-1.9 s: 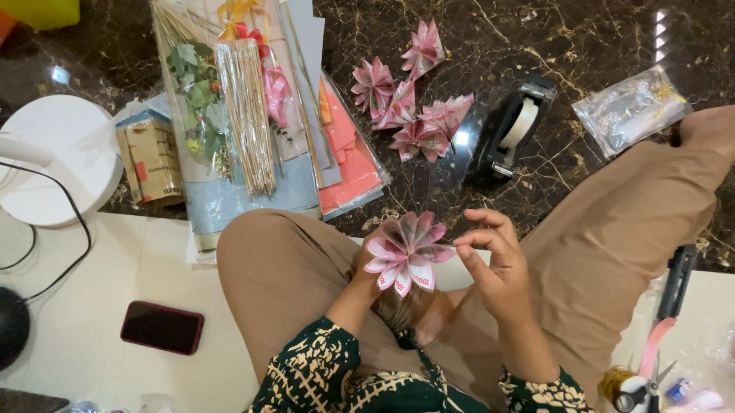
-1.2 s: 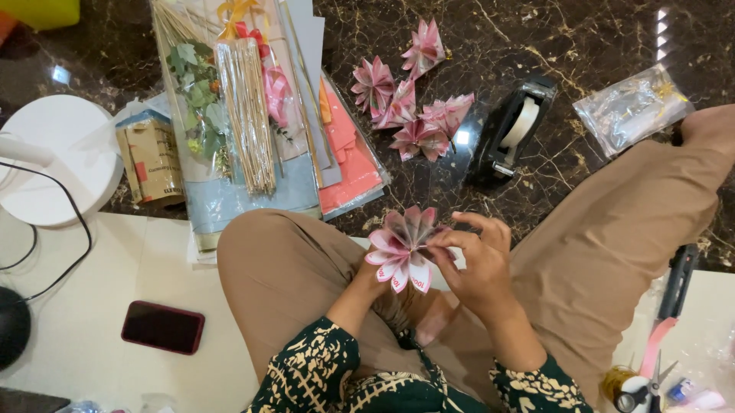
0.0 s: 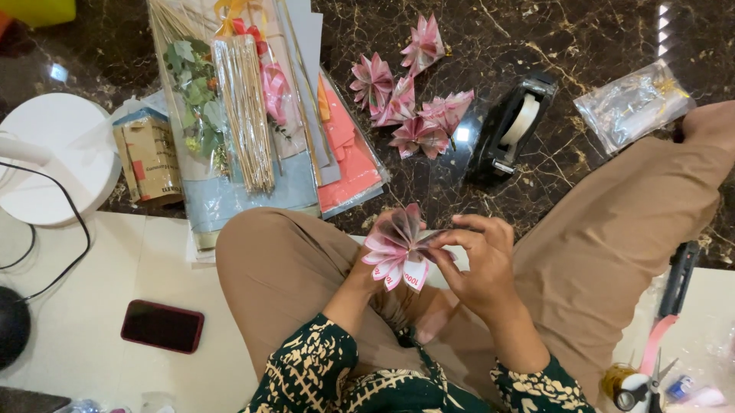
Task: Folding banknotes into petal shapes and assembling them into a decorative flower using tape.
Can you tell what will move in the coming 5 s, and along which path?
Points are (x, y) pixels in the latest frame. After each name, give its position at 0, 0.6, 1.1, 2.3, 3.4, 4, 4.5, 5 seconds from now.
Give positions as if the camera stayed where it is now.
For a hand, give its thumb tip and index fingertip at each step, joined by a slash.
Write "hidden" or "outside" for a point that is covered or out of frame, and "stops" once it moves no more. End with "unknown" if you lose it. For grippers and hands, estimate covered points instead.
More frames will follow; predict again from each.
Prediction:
pink folded banknote flower: (403, 248) (401, 250) (403, 247) (403, 244) (422, 284) (422, 248) (422, 245) (423, 236)
left hand: (411, 249)/(406, 216) (416, 246)/(408, 215) (421, 248)/(411, 237) (416, 253)/(418, 213) (416, 244)/(425, 235) (399, 227)/(406, 223) (401, 227)/(405, 228) (396, 224)/(395, 223)
right hand: (432, 244)/(443, 238) (422, 251)/(429, 244) (427, 244)/(441, 232) (429, 240)/(434, 238) (433, 256)/(414, 251) (443, 240)/(474, 215) (427, 244)/(454, 224) (466, 234)/(455, 227)

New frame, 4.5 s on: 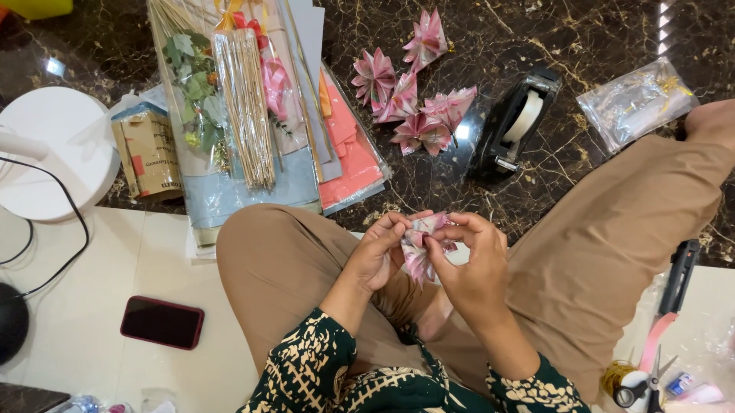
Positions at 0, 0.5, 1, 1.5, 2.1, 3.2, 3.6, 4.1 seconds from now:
left hand: (402, 224)/(406, 225) (396, 221)/(395, 220) (393, 222)/(392, 221) (394, 221)/(393, 219) (397, 225)/(396, 222) (403, 237)/(406, 227) stops
right hand: (428, 242)/(455, 222) (467, 232)/(456, 225) (437, 240)/(429, 233) (434, 239)/(427, 232) (424, 240)/(431, 229) (422, 253)/(433, 243) (422, 254)/(432, 243) (423, 254)/(433, 235)

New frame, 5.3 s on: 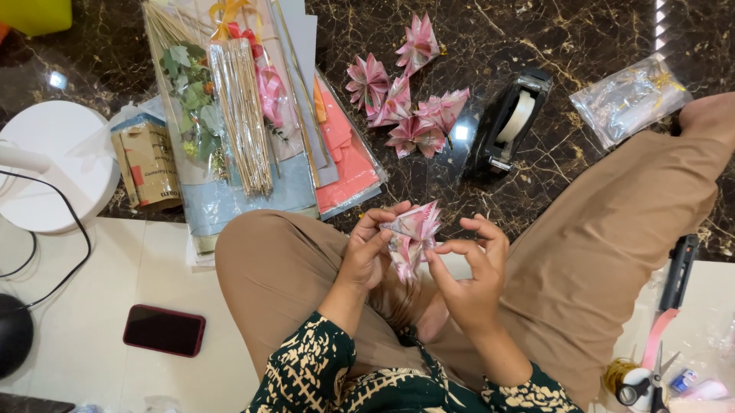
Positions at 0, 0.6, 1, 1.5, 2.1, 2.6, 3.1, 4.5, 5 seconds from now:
pink folded banknote flower: (411, 236) (413, 241) (412, 244) (416, 247) (431, 247) (430, 253) (428, 248) (429, 257) (418, 236)
left hand: (388, 234)/(390, 222) (390, 239)/(393, 227) (392, 241)/(396, 227) (400, 242)/(404, 226) (407, 236)/(392, 192) (412, 236)/(423, 222) (410, 233)/(414, 208) (407, 226)/(417, 224) (415, 225)/(420, 229)
right hand: (425, 252)/(439, 251) (421, 249)/(430, 245) (417, 253)/(424, 248) (423, 256)/(429, 251) (436, 247)/(435, 238) (428, 250)/(429, 235) (436, 244)/(437, 231) (442, 236)/(443, 224) (440, 253)/(437, 223)

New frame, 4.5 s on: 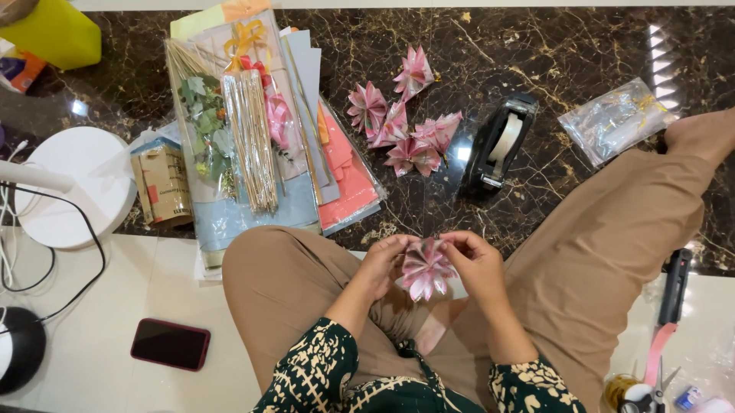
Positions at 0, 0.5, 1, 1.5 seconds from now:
pink folded banknote flower: (426, 268) (415, 248) (439, 249) (422, 259)
left hand: (405, 240)/(415, 238) (411, 236)/(416, 240) (418, 253)/(419, 250) (417, 258)/(418, 245)
right hand: (438, 248)/(439, 236) (437, 265)/(433, 236) (422, 270)/(423, 247) (418, 261)/(428, 243)

